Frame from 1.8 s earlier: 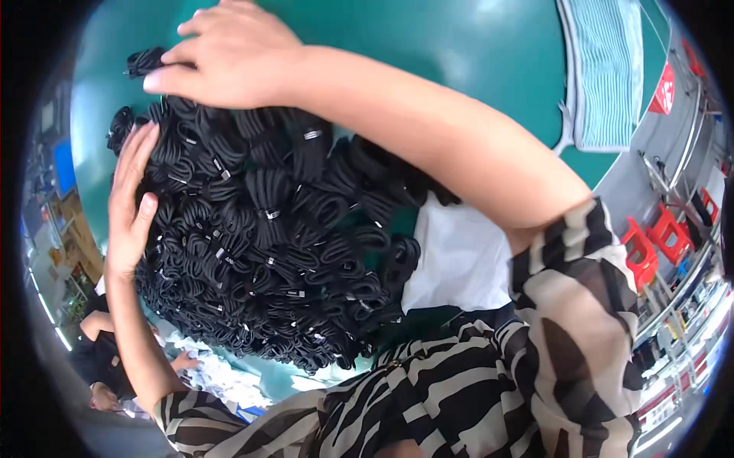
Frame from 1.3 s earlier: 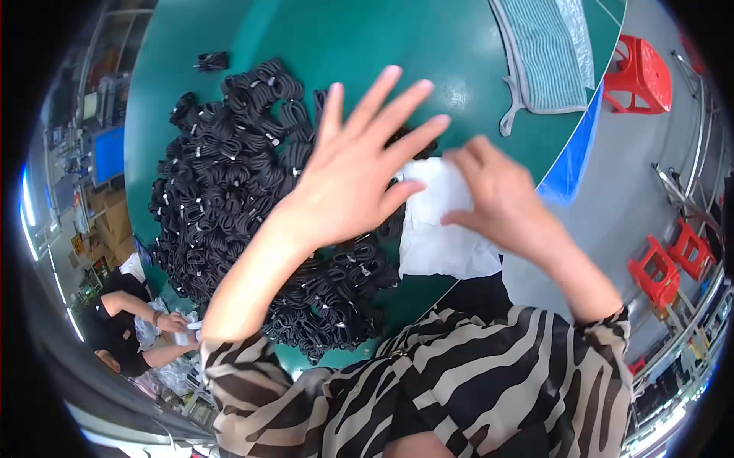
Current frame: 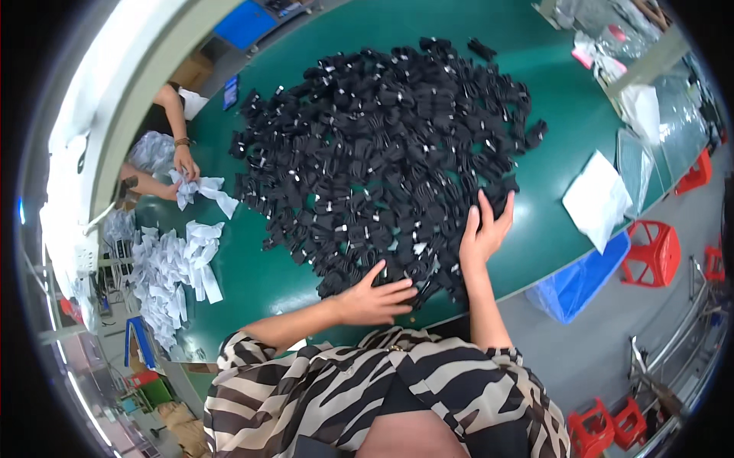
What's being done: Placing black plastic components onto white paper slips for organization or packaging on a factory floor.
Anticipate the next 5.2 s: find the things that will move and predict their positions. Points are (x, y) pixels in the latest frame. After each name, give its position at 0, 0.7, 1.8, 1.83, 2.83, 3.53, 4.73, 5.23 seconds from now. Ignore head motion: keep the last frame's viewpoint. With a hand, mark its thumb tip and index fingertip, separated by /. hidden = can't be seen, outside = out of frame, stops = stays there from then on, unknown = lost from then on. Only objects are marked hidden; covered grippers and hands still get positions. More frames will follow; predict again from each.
pile of black coiled cables: (384, 172) (383, 159) (374, 166) (371, 165) (392, 170) (389, 188) (377, 162) (377, 162)
left hand: (389, 318)/(408, 308) (236, 109)/(229, 96) (239, 110)/(242, 99) (239, 104)/(240, 92) (349, 279)/(369, 263) (396, 296)/(419, 292) (327, 336)/(318, 324) (398, 193)/(403, 176)
right hand: (475, 207)/(486, 192) (444, 31)/(451, 26) (397, 56)/(397, 49) (410, 46)/(406, 41) (545, 174)/(546, 143) (469, 236)/(494, 212) (446, 269)/(450, 244) (426, 272)/(430, 252)

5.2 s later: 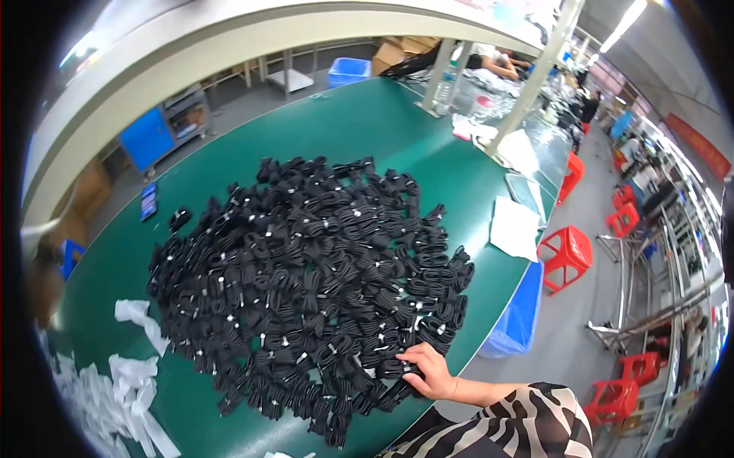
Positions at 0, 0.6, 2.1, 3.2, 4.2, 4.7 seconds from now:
black coiled cable: (396, 369) (396, 369) (319, 451) outside outside outside
left hand: (332, 316)/(332, 298) (331, 303)/(335, 285) outside outside outside (276, 454)/(275, 454)
right hand: (401, 376)/(399, 355) (402, 376)/(403, 357) (324, 455)/(319, 444) (312, 452)/(323, 457) outside/(313, 450) outside/(292, 456)

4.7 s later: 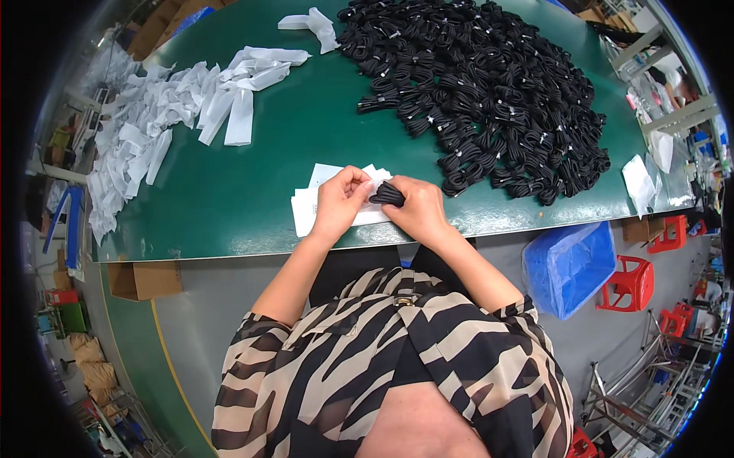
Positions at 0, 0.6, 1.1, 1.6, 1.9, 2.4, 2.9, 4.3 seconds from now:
black coiled cable: (391, 196) (408, 195) (419, 210) (405, 215) (406, 198) hidden hidden hidden
white packaging sleeve: (339, 183) (348, 181) (366, 185) (374, 209) (380, 203) (313, 108) stops
black coiled cable: hidden hidden hidden hidden hidden (466, 185) (428, 201) hidden
white packaging sleeve: hidden hidden hidden hidden hidden hidden (351, 193) (350, 169)
left hand: (371, 184)/(369, 185) (377, 184)/(374, 185) (394, 198)/(391, 195) (392, 202)/(389, 200) (390, 185)/(387, 184) (304, 112)/(293, 93) (388, 201)/(384, 200) (324, 143)/(334, 142)
right hand: (387, 203)/(391, 191) (412, 203)/(414, 175) (408, 214)/(418, 199) (412, 225)/(407, 210) (405, 216)/(419, 187) (452, 185)/(464, 174) (435, 198)/(424, 189) (433, 174)/(436, 154)

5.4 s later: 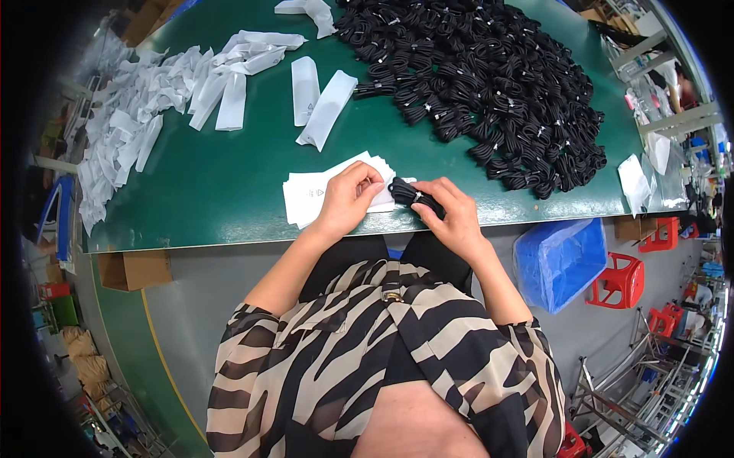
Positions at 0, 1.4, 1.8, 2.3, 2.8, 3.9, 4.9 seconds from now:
black coiled cable: (415, 198) (408, 208) (388, 189) hidden hidden hidden hidden
white packaging sleeve: (344, 183) (351, 161) (364, 191) (296, 97) (283, 61) stops
black coiled cable: (375, 89) (375, 89) (375, 89) (375, 89) (394, 98) (413, 202) (429, 191)
left hand: (380, 188)/(376, 185) (382, 199)/(381, 198) (375, 178)/(371, 176) (276, 52)/(286, 52) (380, 195)/(379, 181) (381, 189)/(378, 186) (372, 187)/(370, 187)
right hand: (418, 205)/(419, 186) (401, 218)/(408, 201) (394, 204)/(399, 179) (387, 87)/(390, 62) (385, 106)/(393, 93) (421, 216)/(405, 193) (429, 205)/(432, 178)

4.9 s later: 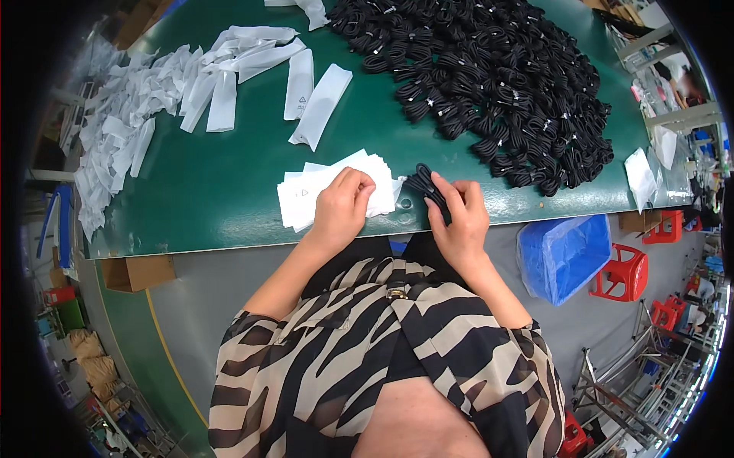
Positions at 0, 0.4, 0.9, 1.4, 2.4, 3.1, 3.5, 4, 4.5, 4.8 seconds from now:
black coiled cable: (429, 191) (396, 204) (398, 202) hidden hidden hidden hidden hidden hidden hidden
white packaging sleeve: (342, 187) (332, 182) (352, 195) (311, 99) (301, 102) stops
black coiled cable: hidden hidden hidden (458, 128) (437, 162) (409, 195) (412, 218) (408, 206) hidden hidden
white packaging sleeve: hidden hidden hidden hidden hidden (337, 183) (338, 178) (362, 202) (309, 99) (279, 176)
left hand: (370, 186)/(367, 187) (366, 186)/(365, 187) (376, 193)/(370, 193) (304, 97)/(298, 75) (380, 203)/(378, 185) (369, 189)/(367, 187) (386, 208)/(386, 207) (385, 201)/(383, 197) (261, 76)/(263, 66) (376, 188)/(372, 175)
right hand: (429, 204)/(432, 177) (410, 214)/(396, 192) (391, 216)/(395, 187) (469, 144)/(466, 118) (438, 170)/(436, 158) (409, 203)/(405, 181) (416, 202)/(405, 210) (398, 217)/(403, 198) (450, 125)/(453, 105) (441, 128)/(450, 114)

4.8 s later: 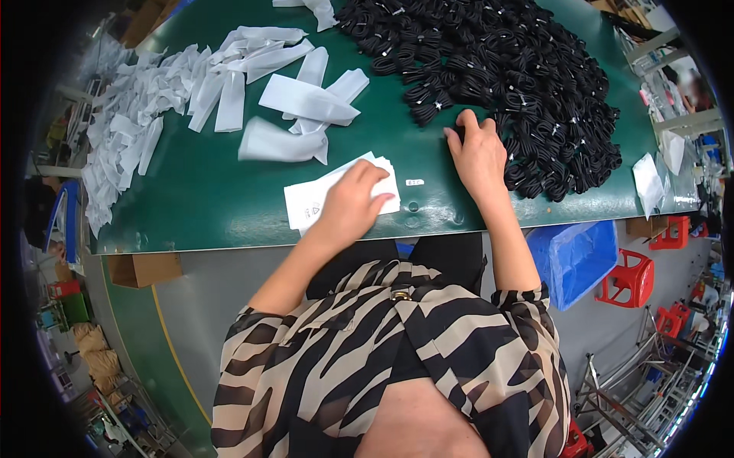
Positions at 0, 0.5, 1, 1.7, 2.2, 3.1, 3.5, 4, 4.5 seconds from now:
white packaging sleeve: (281, 143) (281, 143) (281, 143) (289, 158) (295, 167) (245, 119) stops
black coiled cable: (461, 129) (413, 193) (415, 213) hidden hidden hidden hidden hidden hidden
white packaging sleeve: hidden (348, 185) (368, 200) (346, 133) hidden hidden hidden hidden hidden
black coiled cable: hidden hidden hidden (431, 108) (423, 94) (414, 144) (429, 170) (419, 196) (408, 205)
black coiled cable: hidden hidden hidden (422, 93) (423, 76) (445, 122) (454, 142) stops
left hand: (384, 190)/(380, 177) (379, 190)/(376, 188) (392, 206)/(388, 203) (312, 105)/(326, 104) (341, 150)/(359, 121) (370, 225)/(377, 174) (391, 203)/(388, 193) (380, 195)/(380, 194) (381, 197)/(378, 196)
right hand: (450, 131)/(460, 117) (422, 205)/(418, 179) (415, 223)/(416, 201) (430, 177)/(428, 167) (419, 107)/(425, 84) (428, 157)/(424, 130) (444, 165)/(431, 160) (429, 198)/(426, 185) (422, 208)/(418, 193)

